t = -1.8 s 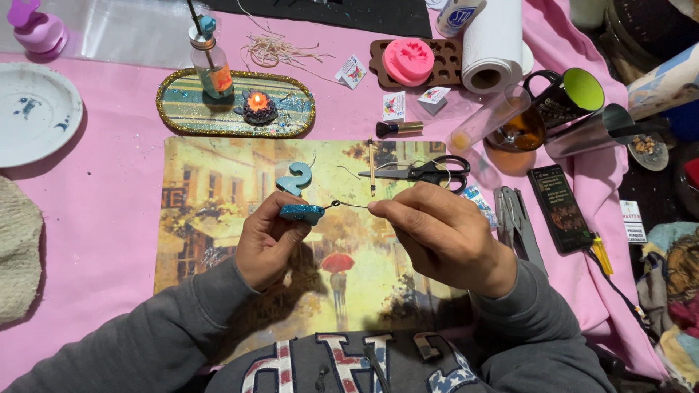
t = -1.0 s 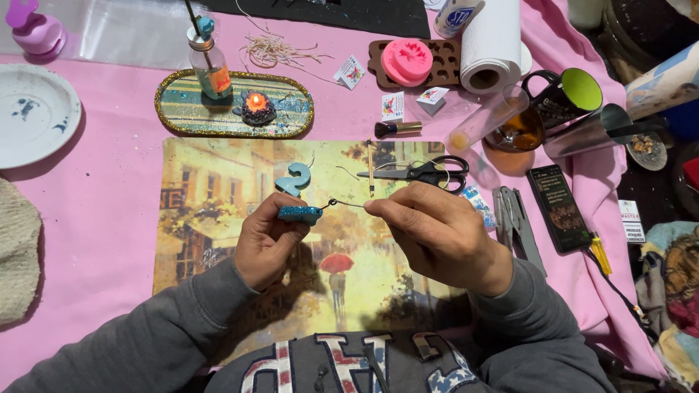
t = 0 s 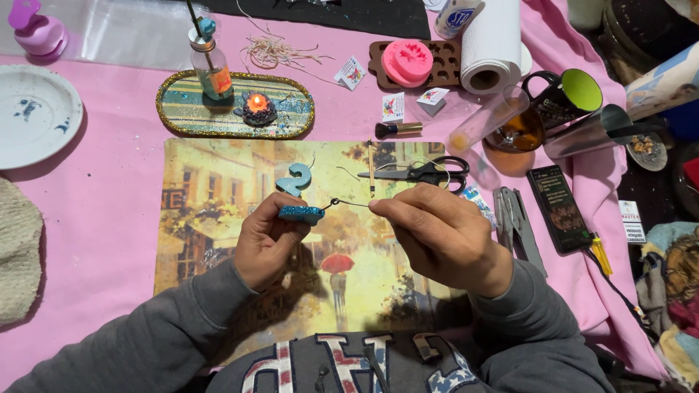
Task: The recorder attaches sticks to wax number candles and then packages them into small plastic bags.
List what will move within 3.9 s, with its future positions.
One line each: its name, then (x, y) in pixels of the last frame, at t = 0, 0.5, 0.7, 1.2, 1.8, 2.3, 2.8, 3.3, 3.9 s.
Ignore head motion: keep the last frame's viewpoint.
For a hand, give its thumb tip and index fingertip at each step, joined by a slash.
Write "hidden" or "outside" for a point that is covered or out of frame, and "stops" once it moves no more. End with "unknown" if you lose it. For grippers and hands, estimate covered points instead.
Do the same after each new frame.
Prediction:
opened metal safety pin: (337, 201) (337, 201) (337, 200) (335, 196) (337, 198) (299, 124) (280, 87) stops
left hand: (304, 232)/(305, 212) (311, 223)/(308, 220) (309, 220)/(307, 217) (310, 221)/(306, 216) (310, 222)/(309, 217) stops
right hand: (394, 214)/(377, 204) (391, 208)/(371, 210) (391, 208)/(371, 210) (388, 205)/(366, 206) (392, 206)/(373, 208) (334, 104)/(326, 98) (305, 99)/(301, 95) stops

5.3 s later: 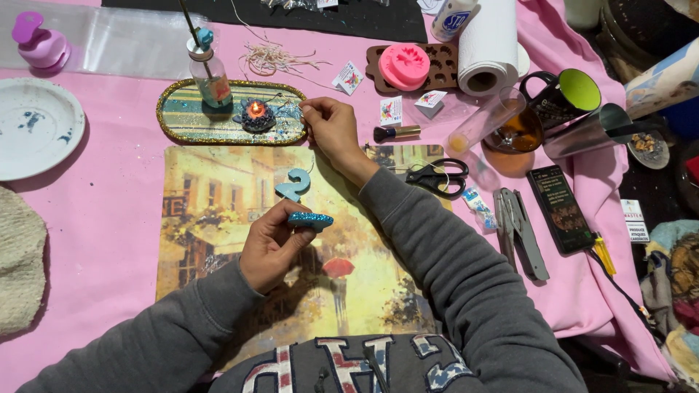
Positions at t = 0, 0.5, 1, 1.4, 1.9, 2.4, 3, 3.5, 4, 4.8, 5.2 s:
blue glitter number 4 candle: (310, 221) (310, 221) (310, 221) (310, 220) (310, 221) (310, 221) (310, 221) (310, 220) (307, 218) (294, 210) (295, 211)
opened metal safety pin: (281, 95) (280, 95) (280, 95) (280, 95) (280, 95) (279, 95) (279, 94) (280, 94) (280, 85) (352, 189) (343, 193)
left hand: (317, 229)/(315, 225) (316, 230)/(314, 225) (317, 230)/(315, 226) (316, 230)/(314, 226) (317, 230)/(315, 226) (316, 230)/(314, 225) (315, 231)/(314, 226) (315, 230)/(313, 226) (315, 227)/(312, 221) (303, 220)/(299, 215) (303, 222)/(300, 218)
right hand: (307, 108)/(301, 106) (306, 107)/(301, 104) (306, 107)/(301, 105) (306, 107)/(301, 105) (305, 107)/(301, 105) (306, 107)/(299, 105) (305, 107)/(299, 104) (305, 105)/(300, 103) (311, 98)/(305, 94) (403, 191)/(392, 193) (398, 197)/(380, 199)

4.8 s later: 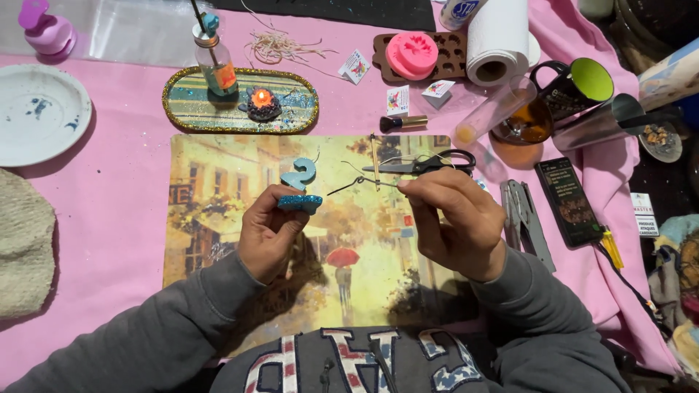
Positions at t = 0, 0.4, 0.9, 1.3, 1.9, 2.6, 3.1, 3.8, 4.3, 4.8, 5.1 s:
opened metal safety pin: (360, 180) (356, 181) (350, 182) (346, 184) (339, 186) hidden (362, 182) (293, 94) (299, 98) (301, 100) (303, 103)
right hand: (413, 184)/(402, 185) (407, 190)/(389, 191) (402, 194)/(383, 194) (398, 196)/(377, 194) (394, 197)/(365, 194) (397, 199)/(370, 198) (419, 196)/(394, 192) (314, 100)/(309, 101) (325, 103)/(321, 104) (328, 100)/(327, 105) (351, 152)/(353, 150)

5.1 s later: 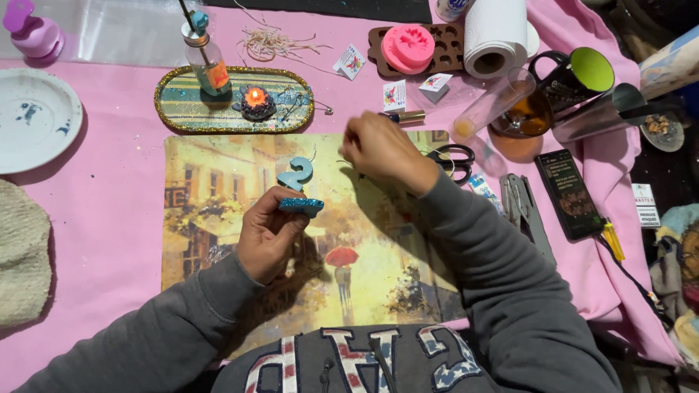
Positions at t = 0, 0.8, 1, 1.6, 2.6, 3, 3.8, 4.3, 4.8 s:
short piece of wick: (345, 164) (333, 200) (331, 204) (330, 206) hidden hidden hidden hidden (340, 195)
right hand: (348, 148)/(350, 146) (354, 186)/(341, 193) (354, 194)/(336, 201) (348, 197)/(337, 204) (343, 198)/(331, 202) (339, 200)/(332, 200) (331, 196)/(334, 195) (334, 193)/(336, 193) (357, 184)/(345, 162)

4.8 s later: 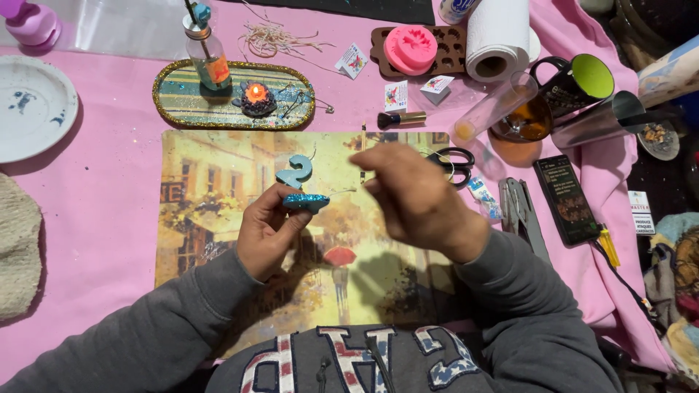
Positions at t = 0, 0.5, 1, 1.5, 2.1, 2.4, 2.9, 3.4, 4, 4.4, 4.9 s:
blue glitter number 4 candle: (306, 201) (296, 199) (296, 208) (299, 214) (298, 213) (296, 208) (290, 189) (303, 199) (307, 203) stops
black-handled scissors: (442, 163) (416, 165) (427, 178) (435, 181) (490, 160) (406, 171) (387, 172) (360, 205) stops
short piece of wick: (342, 192) (326, 178) (325, 175) (327, 172) (327, 171) (326, 171) (320, 169) (335, 175) (341, 180) (340, 179) hidden
long piece of wick: (426, 154) (426, 154) (423, 175) (401, 199) (372, 233) stops
left hand: (315, 211)/(310, 205) (304, 201)/(298, 198) (307, 201)/(300, 199) (306, 200)/(300, 201) (306, 198)/(298, 200) (306, 196)/(299, 200) (296, 196)/(291, 197) (309, 200)/(303, 198) (310, 206)/(304, 204) stops
right hand: (360, 181)/(348, 158) (437, 176)/(434, 166) (446, 194)/(436, 177) (445, 191)/(453, 182) (463, 170)/(465, 157) (410, 190)/(407, 140) (389, 209)/(378, 176) (359, 262)/(354, 207) (351, 255)/(355, 209) (352, 251)/(356, 208) (353, 248)/(359, 215)

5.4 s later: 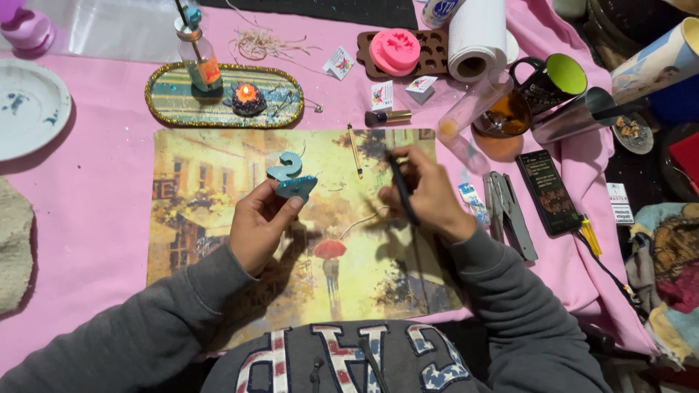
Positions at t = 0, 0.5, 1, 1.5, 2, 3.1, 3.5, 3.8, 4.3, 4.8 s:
blue glitter number 4 candle: (296, 187) (276, 150) (268, 152) (273, 151) stops
blue number 2 candle: (286, 166) (286, 166) (286, 166) (286, 166) (294, 158) (342, 177) stops
black-handled scissors: (394, 169) (395, 142) (391, 143) (389, 144) (389, 143) (371, 190) stops
left hand: (301, 200)/(296, 201) (267, 162)/(260, 165) (240, 154)/(224, 145) (286, 168)/(276, 149) (288, 176)/(278, 138) (321, 197)/(309, 186) stops
right hand: (375, 192)/(387, 158) (380, 175)/(392, 149) (378, 178)/(389, 151) (376, 179)/(387, 153) (375, 180)/(387, 153) (371, 239)/(364, 205) (365, 239)/(365, 211) (366, 235)/(367, 213) stops

